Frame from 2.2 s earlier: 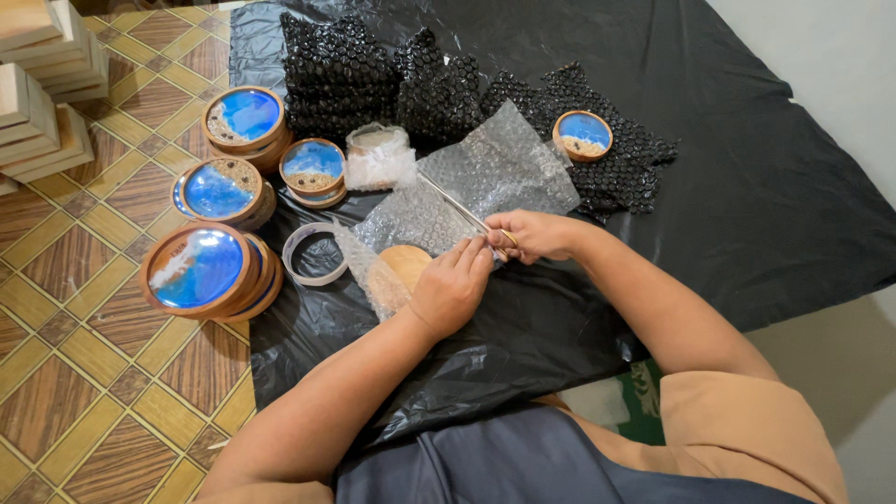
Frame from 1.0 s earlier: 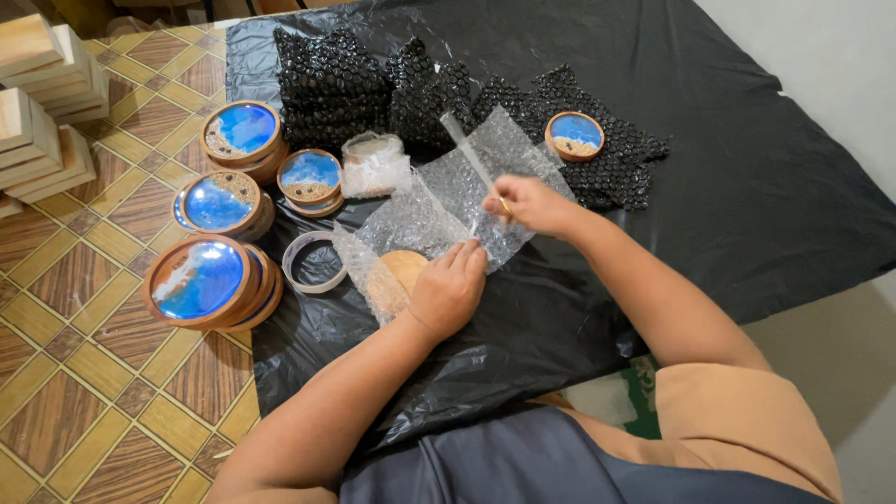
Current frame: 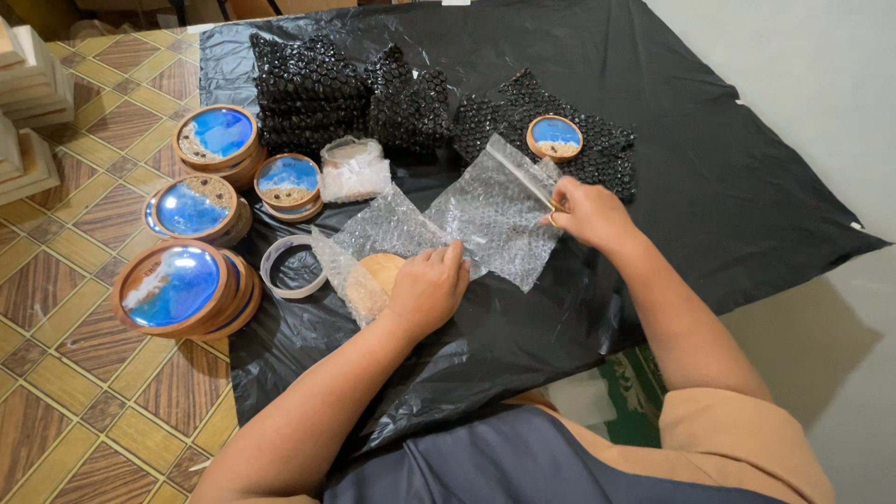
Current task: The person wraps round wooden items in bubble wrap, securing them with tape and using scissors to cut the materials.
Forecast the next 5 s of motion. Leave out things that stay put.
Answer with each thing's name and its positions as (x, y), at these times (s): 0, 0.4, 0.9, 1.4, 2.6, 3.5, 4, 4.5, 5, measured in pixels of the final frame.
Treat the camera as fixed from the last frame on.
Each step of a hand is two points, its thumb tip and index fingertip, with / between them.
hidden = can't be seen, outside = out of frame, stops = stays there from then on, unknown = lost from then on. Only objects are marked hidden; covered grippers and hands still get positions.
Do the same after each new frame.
gold-handled scissors: (536, 192) (517, 183) (517, 191) stops
round wooden coaster: (378, 283) (378, 283) (378, 283) (380, 286) (376, 276) (382, 268) (371, 263) stops
clear bubble wrap piece: (381, 248) (380, 247) (371, 249) (377, 252) (399, 257) (383, 252) stops
left hand: (466, 267)/(457, 251) (465, 267)/(457, 264) (477, 278)/(465, 276) (509, 327)/(502, 315) (363, 292)/(356, 287) (368, 284)/(362, 255) (383, 292)/(346, 243) (347, 286)/(347, 251) (363, 283)/(353, 249)
right hand: (548, 223)/(559, 205) (514, 215)/(536, 202) (417, 216)/(417, 216) (376, 279)/(392, 267) (379, 285)/(390, 284) (388, 273)/(387, 244) (381, 295)/(363, 242) (383, 286)/(364, 242) (387, 286)/(372, 238)

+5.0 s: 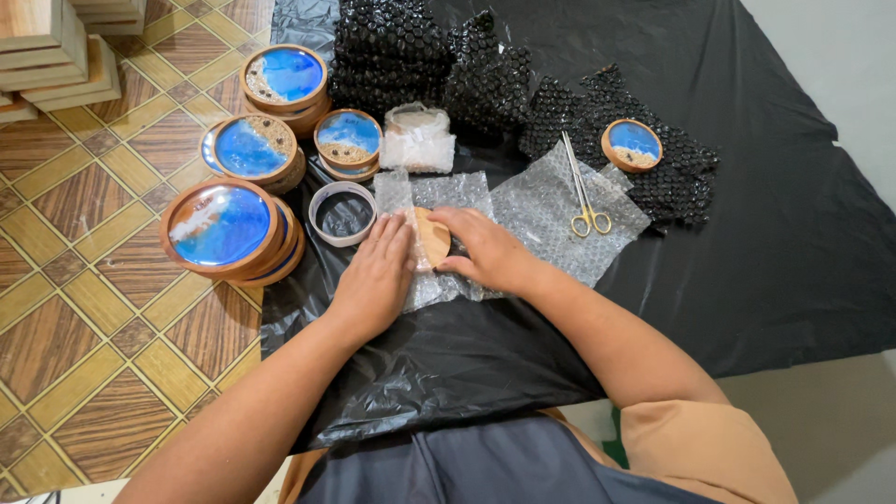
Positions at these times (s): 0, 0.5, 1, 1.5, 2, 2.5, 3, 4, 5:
roll of white tape: (342, 213) (342, 213) (342, 213) (342, 213) (342, 213) (354, 212) (335, 220) (348, 212) (398, 278)
left hand: (413, 262)/(410, 225) (418, 269)/(416, 226) (424, 271)/(424, 229) (434, 279)/(433, 233) (431, 281)/(424, 220) (379, 237)/(395, 210) (363, 229)/(368, 223) (359, 219)/(366, 218) (400, 227)/(402, 229)
right hand: (439, 270)/(431, 216) (472, 217)/(473, 200) (478, 225)/(490, 220) (441, 238)/(440, 234) (437, 254)/(429, 234) (430, 251)/(421, 229) (427, 254)/(419, 227) (427, 255)/(421, 228) (425, 281)/(425, 219)

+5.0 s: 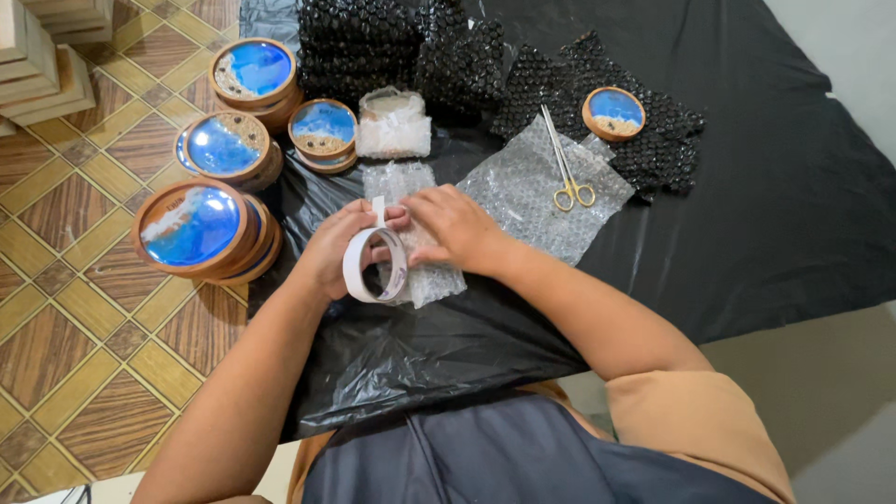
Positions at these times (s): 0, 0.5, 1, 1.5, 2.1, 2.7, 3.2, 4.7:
gold-handled scissors: (564, 168) (564, 168) (564, 168) (564, 168) (564, 168) (558, 164) (560, 158) (445, 217)
roll of white tape: (375, 265) (344, 261) (363, 287) (371, 272) (398, 272) (396, 268) (397, 268) (391, 264)
left hand: (375, 214)/(377, 216) (345, 212)/(347, 217) (368, 233)/(369, 246) (369, 216)/(372, 231) (380, 223)/(393, 226) (380, 218)/(394, 225) (382, 217)/(395, 226) (379, 214)/(393, 215)
right hand: (405, 266)/(401, 204) (425, 251)/(418, 220) (419, 247)/(417, 225) (407, 262)/(405, 221) (423, 242)/(405, 213) (555, 201)/(579, 178) (562, 189)/(582, 177) (471, 264)/(478, 225)

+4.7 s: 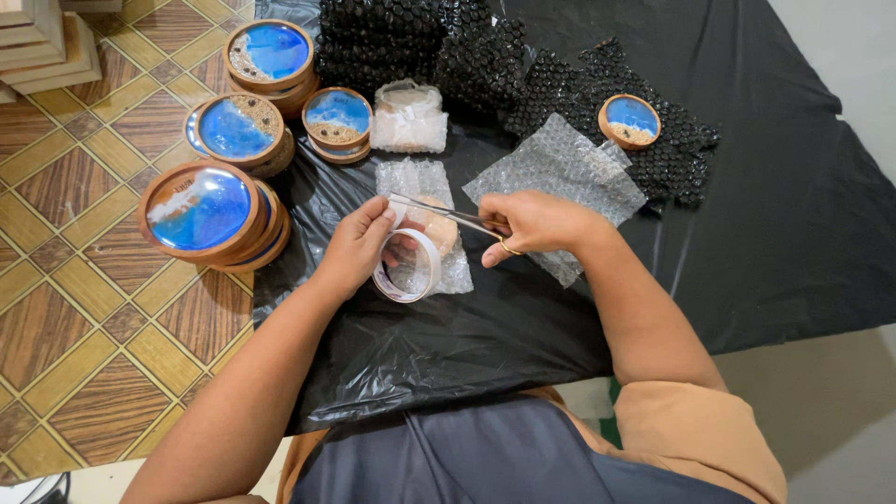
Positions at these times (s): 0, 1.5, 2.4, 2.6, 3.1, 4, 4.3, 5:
gold-handled scissors: (462, 220) (458, 220) (443, 193) (426, 198) (427, 191) (424, 192) (425, 192) (455, 175)
roll of white tape: (406, 265) (405, 267) (404, 269) (404, 269) (343, 204) (319, 196) stops
left hand: (394, 212)/(408, 214) (393, 214)/(411, 208) (394, 216)/(411, 213) (393, 215)/(411, 214) (324, 187)/(331, 176) (382, 224)/(393, 207) (410, 250)/(421, 228) (424, 246)/(417, 245)
right hand: (484, 268)/(493, 229) (473, 267)/(483, 230) (433, 228)/(459, 210) (429, 235)/(453, 216) (430, 233)/(456, 216) (431, 237)/(454, 218) (430, 234)/(455, 217) (487, 204)/(510, 174)

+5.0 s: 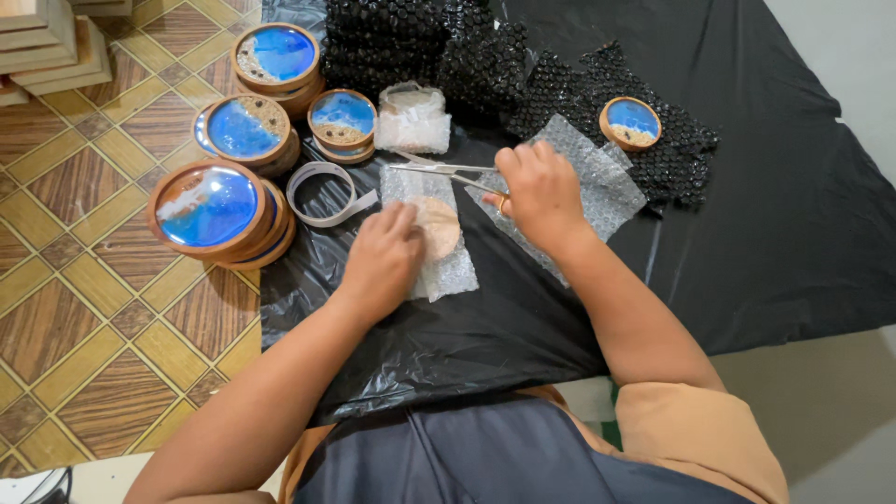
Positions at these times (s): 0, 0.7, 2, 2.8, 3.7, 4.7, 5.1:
gold-handled scissors: (455, 172) (412, 186) (405, 213) (406, 197) (503, 171) (501, 190) (501, 190)
left hand: (425, 243)/(417, 242) (404, 228)/(402, 224) (363, 189)/(351, 199) (295, 190)/(353, 199) (396, 221)/(412, 229) (393, 219)/(411, 219) (402, 228)/(405, 220)
right hand: (487, 202)/(510, 172) (425, 229)/(451, 205) (418, 234)/(443, 213) (420, 230)/(448, 210) (505, 222)/(539, 196) (443, 229)/(441, 199) (429, 237)/(419, 201)

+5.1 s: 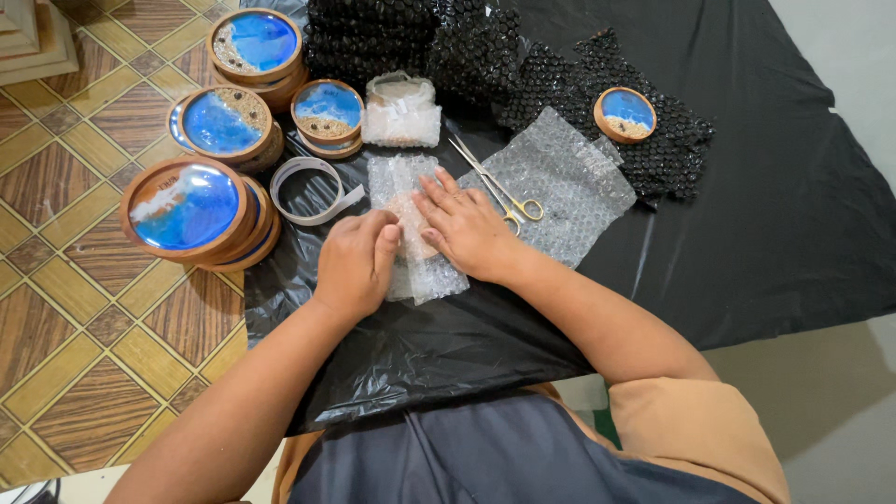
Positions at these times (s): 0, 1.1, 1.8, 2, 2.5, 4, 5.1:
left hand: (394, 228)/(397, 220) (412, 241)/(409, 218) (399, 234)/(409, 201) (396, 231)/(406, 197) (400, 231)/(407, 197) (394, 237)/(393, 225) (397, 242)/(396, 229)
right hand: (422, 235)/(412, 198) (418, 231)/(408, 210) (419, 238)/(408, 209) (405, 256)/(412, 234) (406, 243)/(419, 242) (405, 212)/(415, 218) (407, 217)/(409, 221)

